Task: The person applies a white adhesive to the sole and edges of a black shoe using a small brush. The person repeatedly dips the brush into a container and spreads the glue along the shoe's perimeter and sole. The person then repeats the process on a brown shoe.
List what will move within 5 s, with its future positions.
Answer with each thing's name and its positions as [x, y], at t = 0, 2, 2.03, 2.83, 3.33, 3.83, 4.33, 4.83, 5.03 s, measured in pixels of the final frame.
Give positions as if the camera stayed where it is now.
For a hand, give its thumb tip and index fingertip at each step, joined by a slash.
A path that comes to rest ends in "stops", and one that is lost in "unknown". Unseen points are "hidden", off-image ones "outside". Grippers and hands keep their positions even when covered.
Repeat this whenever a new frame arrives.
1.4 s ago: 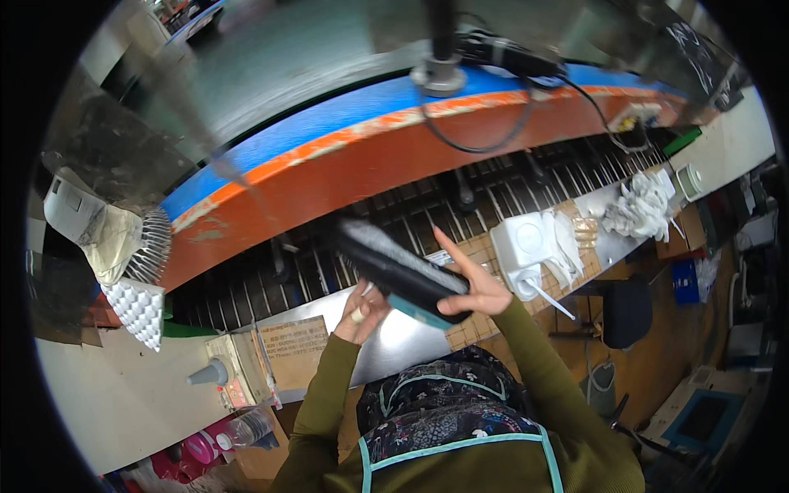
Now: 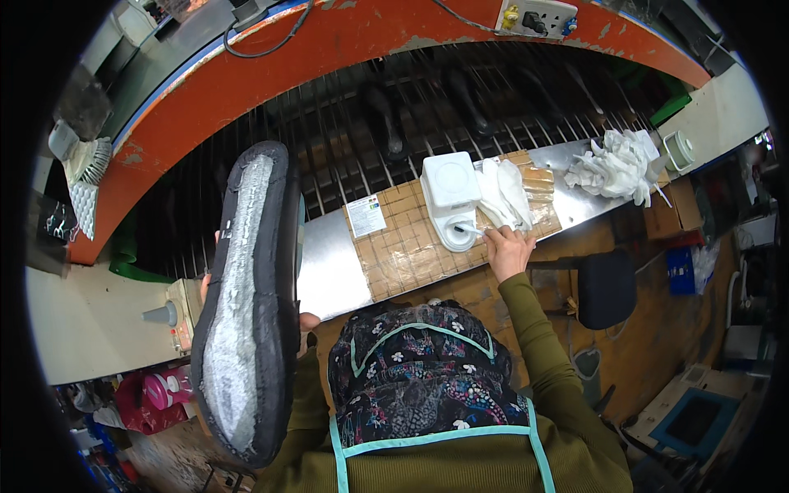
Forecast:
black shoe on a teal last: [250, 302] [364, 264] [364, 264] [372, 243] [370, 236] [363, 234] [340, 240] [328, 237] [326, 231]
small white glue brush: [478, 232] [386, 149] [388, 154] [414, 163] [422, 192] [423, 194] [412, 260] [389, 230] [393, 239]
left hand: [294, 366]/[228, 299] [358, 273]/[331, 245] [357, 274]/[328, 242] [363, 244]/[351, 239] [361, 232]/[346, 224] [355, 227]/[340, 225] [351, 238]/[335, 242] [337, 236]/[323, 240] [333, 228]/[316, 230]
right hand: [488, 237]/[488, 235] [417, 159]/[415, 137] [418, 164]/[416, 142] [438, 171]/[436, 151] [444, 198]/[441, 179] [447, 225]/[443, 206] [435, 272]/[432, 256] [419, 237]/[416, 219] [421, 245]/[416, 227]

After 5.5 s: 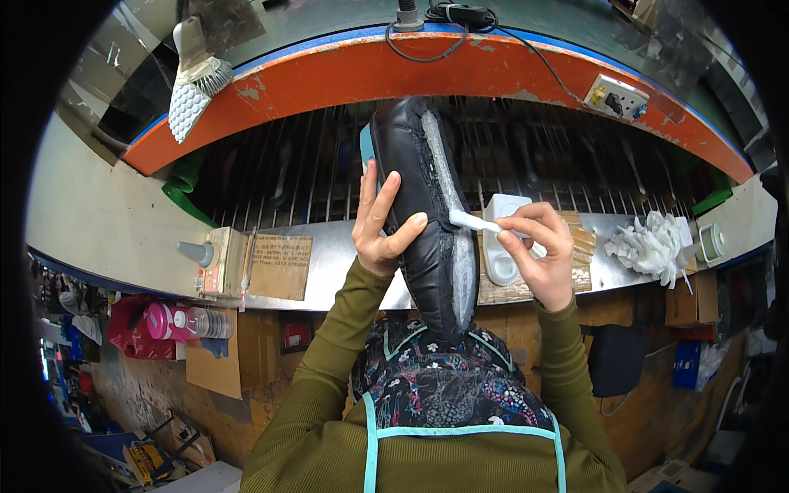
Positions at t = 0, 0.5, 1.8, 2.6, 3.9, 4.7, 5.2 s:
black shoe on a teal last: [427, 219] [427, 222] hidden [425, 211] [479, 251] [370, 258] [375, 259]
small white glue brush: [481, 224] [480, 261] [472, 247] [489, 266] [507, 229] [520, 273] [522, 287]
right hand: [501, 235]/[501, 222] [499, 268]/[498, 254] [491, 262]/[492, 250] [501, 273]/[501, 261] [515, 233]/[515, 218] [527, 278]/[528, 277] [526, 289]/[522, 295]

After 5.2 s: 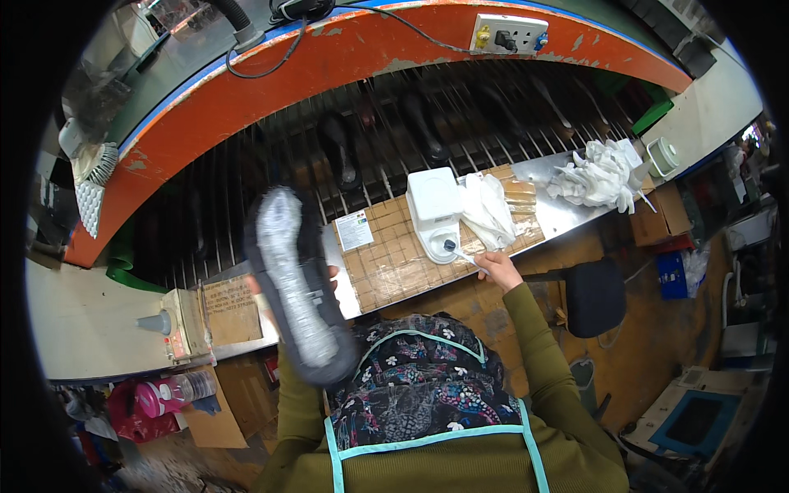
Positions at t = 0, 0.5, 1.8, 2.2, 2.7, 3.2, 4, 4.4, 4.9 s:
black shoe on a teal last: [297, 283] [362, 243] [340, 251] [346, 254] [347, 254] [336, 261] [326, 253] [323, 247] [336, 245]
small white glue brush: [469, 258] [410, 238] [371, 187] [381, 213] [386, 252] [383, 264] [376, 251] [397, 273] [409, 280]
left hand: [238, 282]/[310, 251] [326, 275]/[353, 220] [335, 299]/[333, 224] [323, 276]/[341, 222] [308, 248]/[347, 221] [290, 248]/[330, 228] [300, 249]/[312, 218] [296, 234]/[307, 211] [299, 213]/[328, 212]
right hand: [473, 259]/[472, 265] [435, 250]/[432, 233] [387, 193]/[381, 175] [401, 217]/[396, 199] [404, 240]/[397, 226] [406, 273]/[402, 262] [394, 257]/[389, 245] [413, 277]/[408, 266] [422, 281]/[417, 270]

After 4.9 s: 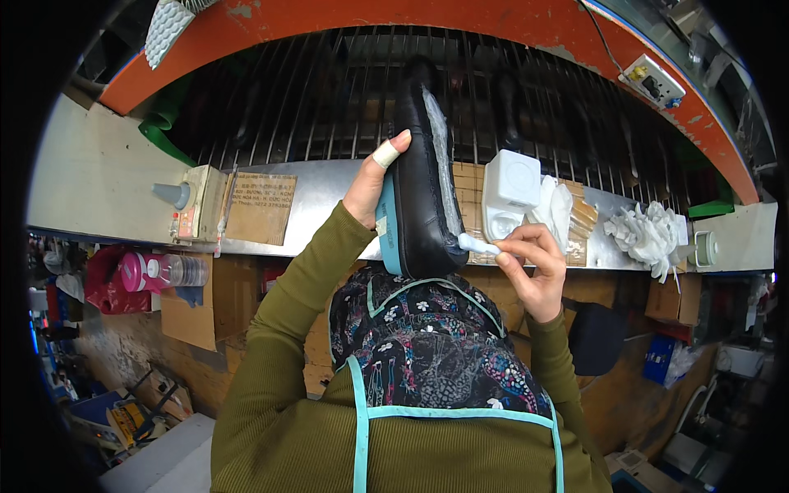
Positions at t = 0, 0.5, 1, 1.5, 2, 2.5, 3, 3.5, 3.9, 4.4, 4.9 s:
black shoe on a teal last: [425, 182] [429, 211] [429, 255] [435, 274] [387, 197] [447, 213] [465, 203] [435, 197] [390, 192] [353, 201] [370, 194]
small white glue brush: [485, 248] [456, 243] [341, 266] [403, 248] [528, 236] [550, 212] [578, 189] [515, 281] [536, 232] [540, 257] [540, 257]
left hand: [405, 133]/[428, 147] [415, 150]/[457, 170] [434, 244]/[471, 253] [430, 246]/[480, 299] [333, 174]/[398, 174] [418, 183]/[449, 194] [427, 174]/[469, 177] [395, 161]/[447, 171] [356, 173]/[413, 183] [351, 197]/[386, 192] [345, 185]/[398, 177]
right hand: [496, 254]/[497, 241] [492, 238]/[490, 224] [462, 234]/[452, 220] [487, 220]/[477, 208] [527, 248]/[528, 247] [523, 229]/[521, 225] [528, 225]/[537, 212] [486, 296]/[491, 283] [515, 244]/[517, 239] [552, 197]/[562, 196] [556, 198]/[559, 196]

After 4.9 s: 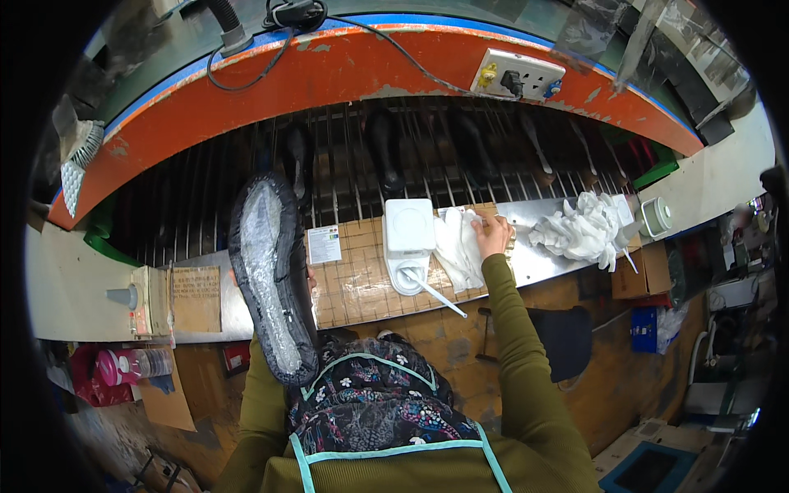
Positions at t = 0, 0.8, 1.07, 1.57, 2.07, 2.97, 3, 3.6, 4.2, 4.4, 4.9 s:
black shoe on a teal last: [271, 279] [332, 258] [343, 276] [336, 303] [328, 298] [337, 288] [338, 287] [343, 288] [355, 297] [357, 299] [345, 302]
white sole-shaped filler pad: [475, 234] [408, 392] [357, 360] [326, 305] [329, 274] [337, 301] [337, 301] [349, 297] [347, 307] [350, 302] [348, 282]
left hand: [246, 277]/[296, 255] [272, 232]/[348, 217] [281, 254]/[357, 232] [276, 301]/[337, 253] [270, 288]/[331, 252] [280, 281]/[337, 245] [280, 279]/[337, 245] [283, 276]/[350, 239] [294, 280]/[363, 247] [297, 283]/[366, 252] [286, 285]/[356, 252]
right hand: [471, 225]/[475, 222] [427, 408]/[433, 400] [356, 344]/[362, 331] [315, 242]/[326, 228] [359, 337]/[366, 329] [352, 381]/[365, 377] [352, 381]/[365, 378] [362, 247]/[369, 225] [342, 236]/[363, 221] [343, 232]/[366, 215] [355, 338]/[366, 335]

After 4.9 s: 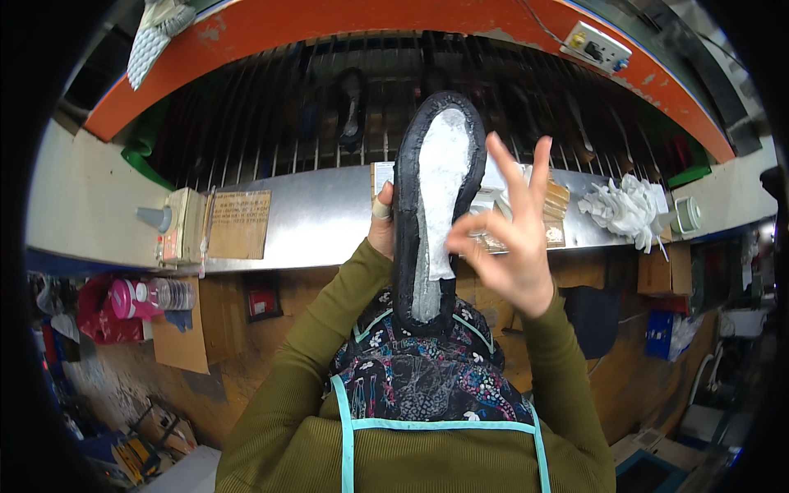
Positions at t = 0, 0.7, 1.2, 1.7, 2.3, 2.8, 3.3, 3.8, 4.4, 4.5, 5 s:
black shoe on a teal last: [434, 212] [437, 209] [428, 203] [382, 211] [415, 205] [446, 211] [407, 192] [378, 176] [320, 173] [314, 180] [268, 151]
small white glue brush: [513, 229] [513, 229] [513, 229] [489, 226] [498, 240] [504, 171] [437, 192] [387, 120] [326, 90] [304, 120] [347, 113]
white sole-shaped filler pad: [441, 191] [442, 192] [430, 184] [382, 186] [420, 191] [451, 196] [409, 171] [382, 164] [319, 161] [310, 166] [262, 135]
left hand: [380, 181]/[446, 169] [388, 178]/[447, 163] [374, 171]/[438, 166] [328, 187]/[395, 189] [367, 185]/[415, 185] [399, 184]/[448, 186] [352, 173]/[415, 162] [329, 178]/[376, 167] [270, 177]/[323, 157] [265, 178]/[311, 160] [263, 155]/[273, 148]
right hand: [453, 239]/[469, 233] [431, 259]/[452, 261] [470, 315]/[433, 267] [495, 239]/[501, 234] [499, 246]/[495, 249] [519, 197]/[528, 188] [472, 216]/[478, 198] [426, 145]/[430, 133] [370, 109]/[370, 95] [352, 144]/[350, 130] [340, 134]/[359, 140]

